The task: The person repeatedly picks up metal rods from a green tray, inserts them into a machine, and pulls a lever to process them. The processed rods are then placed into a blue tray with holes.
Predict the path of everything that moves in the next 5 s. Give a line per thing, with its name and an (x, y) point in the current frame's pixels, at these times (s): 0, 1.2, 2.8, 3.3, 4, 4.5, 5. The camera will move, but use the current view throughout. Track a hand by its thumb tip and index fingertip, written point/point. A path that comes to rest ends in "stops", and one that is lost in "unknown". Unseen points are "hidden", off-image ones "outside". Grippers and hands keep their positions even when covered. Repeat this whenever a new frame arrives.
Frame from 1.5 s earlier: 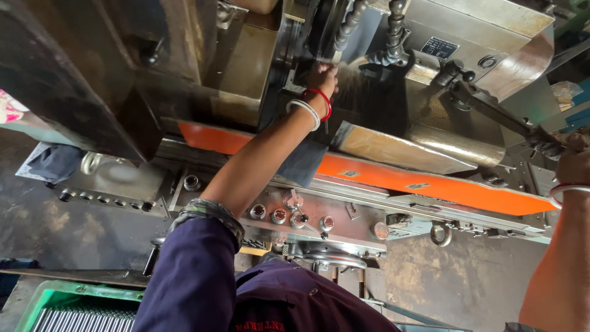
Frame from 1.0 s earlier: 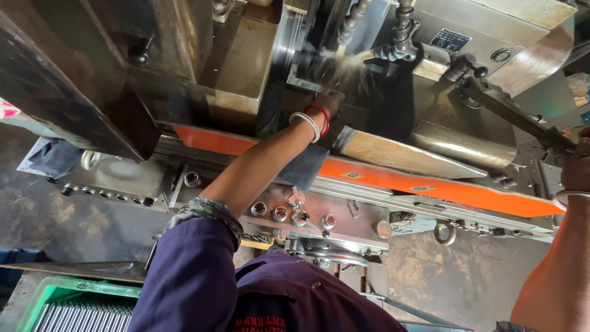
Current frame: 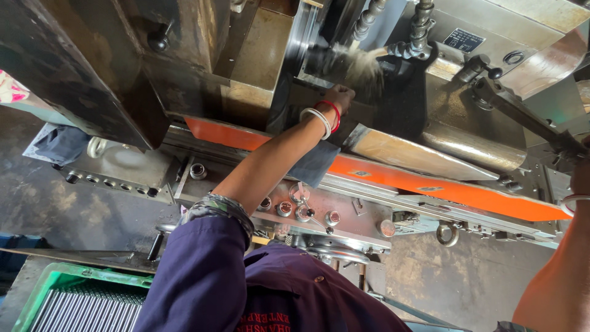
long metal lever: (527, 116) (526, 104) (518, 103) stops
steel rod: hidden (369, 51) (361, 48) (362, 78) (345, 59) (348, 58) (350, 55)
steel rod: hidden (366, 85) (358, 85) (356, 72) (353, 55) (356, 52) (359, 51)
small metal rod clamp: hidden hidden (334, 40) (325, 63) (316, 59) stops
left hand: (361, 82)/(359, 85) (356, 19)/(360, 31) (342, 20)/(354, 38) (348, 33)/(354, 44) (328, 34)/(329, 37) (331, 33)/(330, 35) (332, 32)/(333, 32)
right hand: (581, 132)/(575, 130) outside/(587, 155) (588, 139)/(587, 151) (574, 145)/(573, 155) (564, 141)/(574, 148) (565, 147)/(577, 151) (568, 145)/(577, 145)

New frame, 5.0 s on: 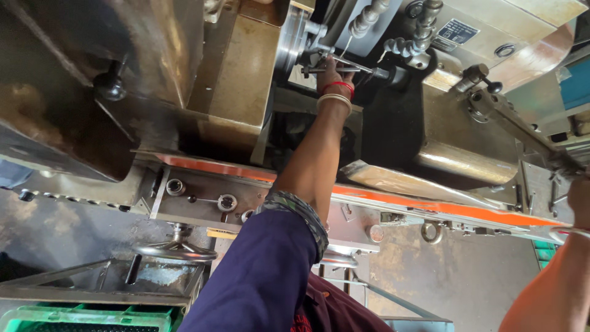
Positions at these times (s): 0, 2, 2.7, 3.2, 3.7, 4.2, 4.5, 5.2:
long metal lever: (522, 130) (522, 158) hidden hidden hidden hidden hidden hidden
steel rod: (345, 69) hidden hidden outside outside hidden hidden hidden
small metal rod clamp: (309, 70) hidden (33, 287) outside outside outside outside outside
left hand: (326, 44)/(326, 43) (364, 67)/(368, 67) (42, 260)/(55, 267) outside outside outside outside outside
right hand: (567, 165)/(575, 165) (392, 246)/(404, 243) (146, 260)/(145, 250) outside outside outside outside outside

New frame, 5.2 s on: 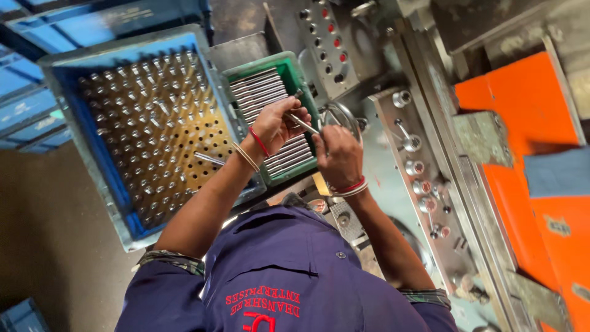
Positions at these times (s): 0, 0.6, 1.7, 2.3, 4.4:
steel rod: (302, 124) (329, 134) (235, 107) (284, 125) hidden
small metal rod clamp: (296, 96) (324, 121) (239, 90) (299, 96) hidden
small hex key: hidden (350, 147) hidden (384, 286) hidden
left hand: (292, 98)/(298, 105) (349, 117)/(343, 131) (238, 75)/(244, 79) (300, 82)/(303, 84) outside
right hand: (313, 136)/(321, 138) (354, 158)/(356, 151) (398, 213)/(389, 232) (377, 280)/(379, 285) unknown

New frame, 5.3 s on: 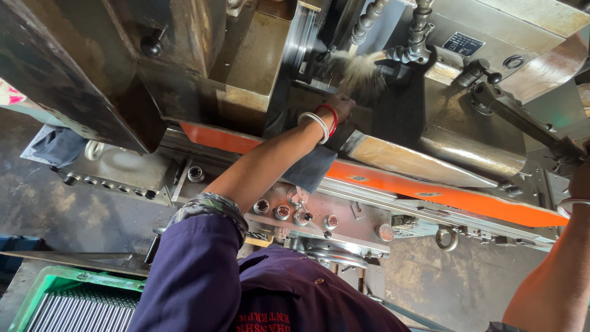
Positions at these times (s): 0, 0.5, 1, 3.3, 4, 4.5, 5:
steel rod: hidden hidden (373, 62) (362, 91) (346, 60) (347, 69) (281, 93)
steel rod: hidden hidden (366, 93) hidden (354, 53) (356, 58) (356, 58)
small metal rod clamp: hidden hidden hidden (325, 79) (318, 63) (318, 66) (287, 79)
left hand: (363, 96)/(361, 99) (362, 82)/(359, 88) (363, 28)/(365, 49) (346, 53)/(347, 63) (330, 37)/(331, 40) (337, 39)/(336, 38) (302, 91)/(294, 84)

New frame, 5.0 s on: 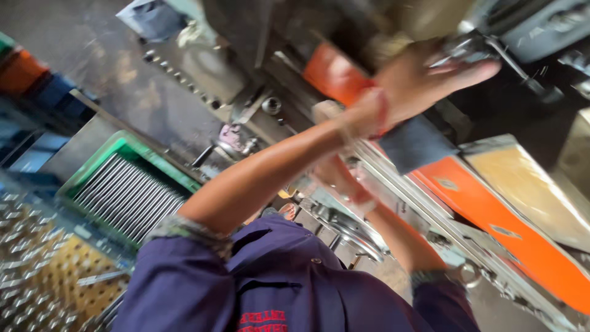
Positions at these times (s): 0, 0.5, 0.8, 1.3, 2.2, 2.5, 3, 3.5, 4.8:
steel rod: (449, 67) (288, 139) (212, 173) (107, 220) hidden hidden hidden hidden hidden
steel rod: hidden (99, 275) (99, 275) (99, 275) (101, 270) (117, 226) (109, 220) (158, 225) (169, 217)
small metal rod clamp: (468, 55) (154, 118) (126, 137) (76, 168) hidden hidden hidden (97, 227) (110, 241)
small hex key: hidden hidden (157, 135) (105, 165) hidden hidden hidden hidden (128, 262)
left hand: (487, 76)/(464, 64) (170, 96)/(173, 116) (138, 119)/(146, 134) (83, 150)/(98, 165) (6, 275)/(4, 275) outside (4, 246)/(42, 258) (81, 219)/(97, 217) (116, 235)/(134, 230)
right hand: (309, 165)/(316, 149) (213, 140)/(216, 138) (170, 124)/(175, 146) (114, 158)/(128, 176) (87, 296)/(77, 286) (71, 269)/(67, 260) (93, 253)/(113, 248) (128, 275)/(141, 263) (132, 266)/(154, 272)

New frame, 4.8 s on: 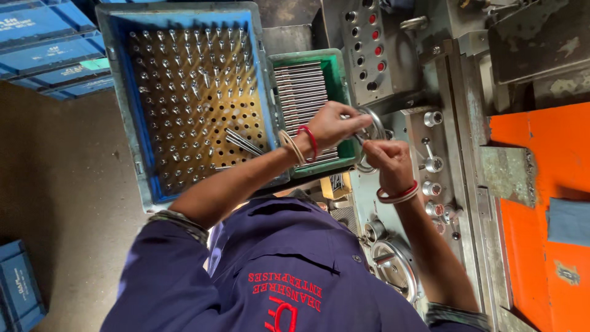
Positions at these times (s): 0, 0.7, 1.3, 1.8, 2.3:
steel rod: (356, 136) (291, 106) (349, 126) outside outside
small metal rod clamp: (348, 117) (365, 112) (378, 107) outside outside
small hex key: (361, 140) (391, 245) (409, 311) outside hidden
left hand: (371, 116)/(364, 123) (293, 80)/(296, 80) (394, 94)/(392, 97) outside outside
right hand: (367, 145)/(369, 162) (411, 211)/(400, 230) (407, 301)/(412, 302) outside outside

